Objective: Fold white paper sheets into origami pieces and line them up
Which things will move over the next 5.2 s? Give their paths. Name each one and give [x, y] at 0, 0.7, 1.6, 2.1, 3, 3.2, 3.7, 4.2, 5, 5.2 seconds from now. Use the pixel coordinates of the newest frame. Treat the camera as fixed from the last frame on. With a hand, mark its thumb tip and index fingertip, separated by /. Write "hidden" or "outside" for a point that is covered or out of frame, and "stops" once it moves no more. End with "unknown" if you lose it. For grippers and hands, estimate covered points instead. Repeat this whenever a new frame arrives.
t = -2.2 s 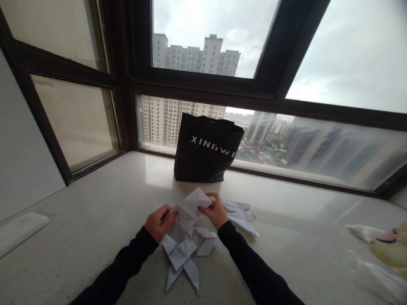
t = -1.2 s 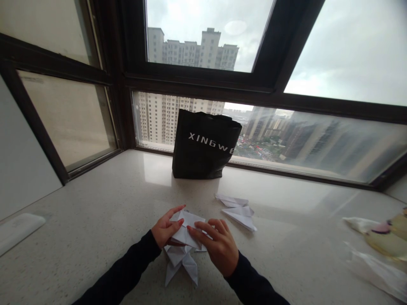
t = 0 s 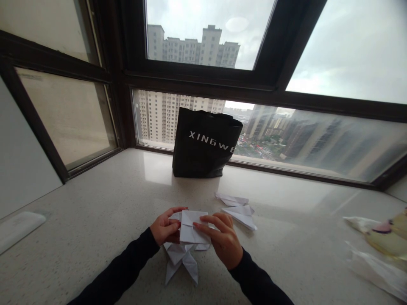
square folded white paper: [195, 227] [190, 221] [173, 204] [168, 200] [192, 221] [194, 224] [211, 245] [229, 276] [231, 265] [230, 263]
square folded white paper: [176, 251] [176, 251] [176, 251] [195, 225] [201, 225] hidden hidden hidden hidden hidden
left hand: [183, 226]/[185, 210] [185, 222]/[182, 204] [175, 210]/[175, 200] [167, 202]/[161, 186] [189, 223]/[189, 216] [192, 226]/[191, 218] [209, 247]/[199, 229] [230, 274]/[237, 274] [235, 281]/[234, 264] [233, 278]/[233, 263]
right hand: [209, 228]/[195, 225] [211, 220]/[202, 208] [195, 248]/[183, 239] [209, 232]/[198, 227] [201, 232]/[203, 225] [194, 241]/[202, 234] [222, 249]/[216, 245] [237, 283]/[229, 274] [246, 269]/[239, 246] [247, 265]/[245, 234]

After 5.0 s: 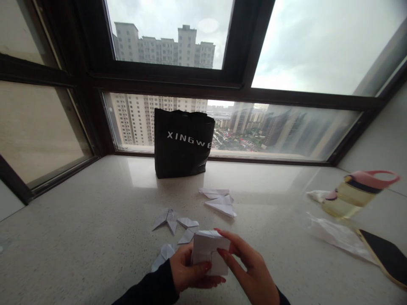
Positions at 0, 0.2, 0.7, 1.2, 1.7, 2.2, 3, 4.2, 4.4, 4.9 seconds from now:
square folded white paper: [211, 252] [210, 251] [209, 252] [212, 262] [218, 264] [231, 231] [230, 229] stops
white origami butterfly: [166, 220] [166, 220] [166, 220] [166, 220] [166, 220] [166, 220] [166, 220] [168, 221] [168, 222] [174, 225]
white origami butterfly: [188, 229] [188, 229] [188, 229] [188, 229] [188, 229] [188, 229] [188, 229] [186, 234] [190, 233] [197, 219]
left hand: [212, 266]/[215, 251] [211, 264]/[214, 251] [204, 251]/[209, 244] [214, 271]/[215, 258] [219, 260]/[214, 261] [183, 221]/[184, 206] [157, 214]/[162, 202] [174, 224]/[168, 203] [174, 224]/[168, 207] [176, 230]/[177, 221]
right hand: [223, 253]/[216, 234] [223, 250]/[222, 222] [222, 248]/[221, 236] [221, 264]/[222, 270] [226, 259]/[227, 263] [236, 226]/[240, 230] [236, 226]/[240, 229] [192, 249]/[184, 224] [195, 243]/[190, 218] [201, 223]/[197, 224]

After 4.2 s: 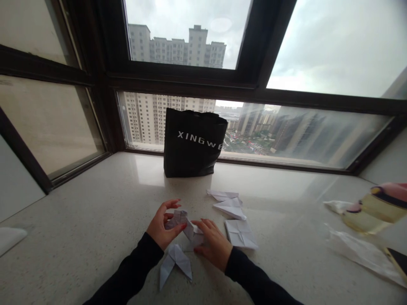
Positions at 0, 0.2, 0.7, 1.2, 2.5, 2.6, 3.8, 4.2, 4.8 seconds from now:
white origami butterfly: [177, 220] [177, 221] [183, 225] [191, 236] hidden hidden hidden hidden hidden
white origami butterfly: [195, 235] [199, 234] [207, 221] [200, 250] [194, 231] [198, 230] hidden hidden hidden
white origami butterfly: [176, 263] [176, 263] [176, 263] [176, 263] [176, 263] [176, 263] [217, 269] [251, 291] [266, 287]
left hand: [183, 224]/[178, 202] [184, 224]/[178, 207] [186, 230]/[185, 221] [190, 243]/[191, 235] [189, 245]/[186, 217] [185, 255]/[184, 226] [213, 272]/[204, 259] [237, 296]/[227, 289] [238, 289]/[245, 288]
right hand: [200, 251]/[193, 224] [203, 245]/[198, 219] [211, 225]/[207, 226] [210, 258]/[197, 241] [202, 228]/[204, 229] [204, 227]/[206, 229] [216, 260]/[216, 260] [243, 292]/[244, 281] [256, 281]/[260, 279]

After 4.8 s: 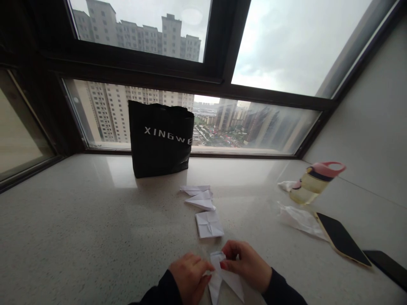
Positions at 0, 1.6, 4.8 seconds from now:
white origami butterfly: [221, 274] [219, 273] [215, 241]
right hand: [222, 266]/[225, 263] [225, 277]/[224, 262] unknown

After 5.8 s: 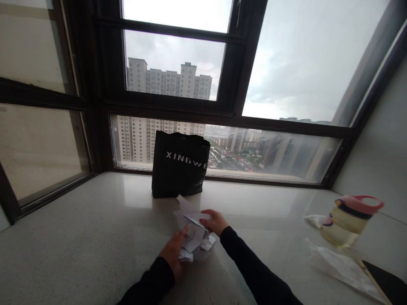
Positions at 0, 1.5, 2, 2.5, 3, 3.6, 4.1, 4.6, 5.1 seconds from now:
pile of white origami pieces: [195, 236] [188, 242] [182, 259] [188, 238] [184, 257] [167, 245] [155, 245] [141, 241] [130, 239]

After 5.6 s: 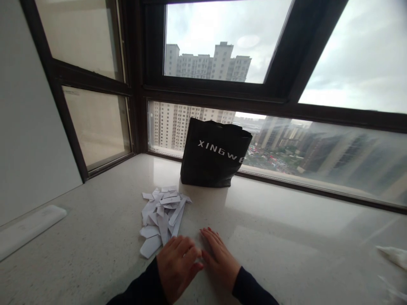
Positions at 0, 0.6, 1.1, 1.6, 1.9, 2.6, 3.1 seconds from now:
pile of white origami pieces: [162, 218] [162, 218] [162, 213] [152, 217] stops
left hand: [202, 259]/[199, 258] [197, 174]/[194, 171] [186, 220]/[187, 208] [204, 268]/[207, 244] [204, 269]/[206, 245] [204, 268]/[207, 246] [160, 202]/[158, 194]
right hand: [201, 254]/[198, 235] [173, 253]/[178, 271] [193, 255]/[191, 267] [224, 255]/[221, 268] [224, 257]/[219, 261] [220, 268]/[215, 244] [220, 267]/[214, 245]

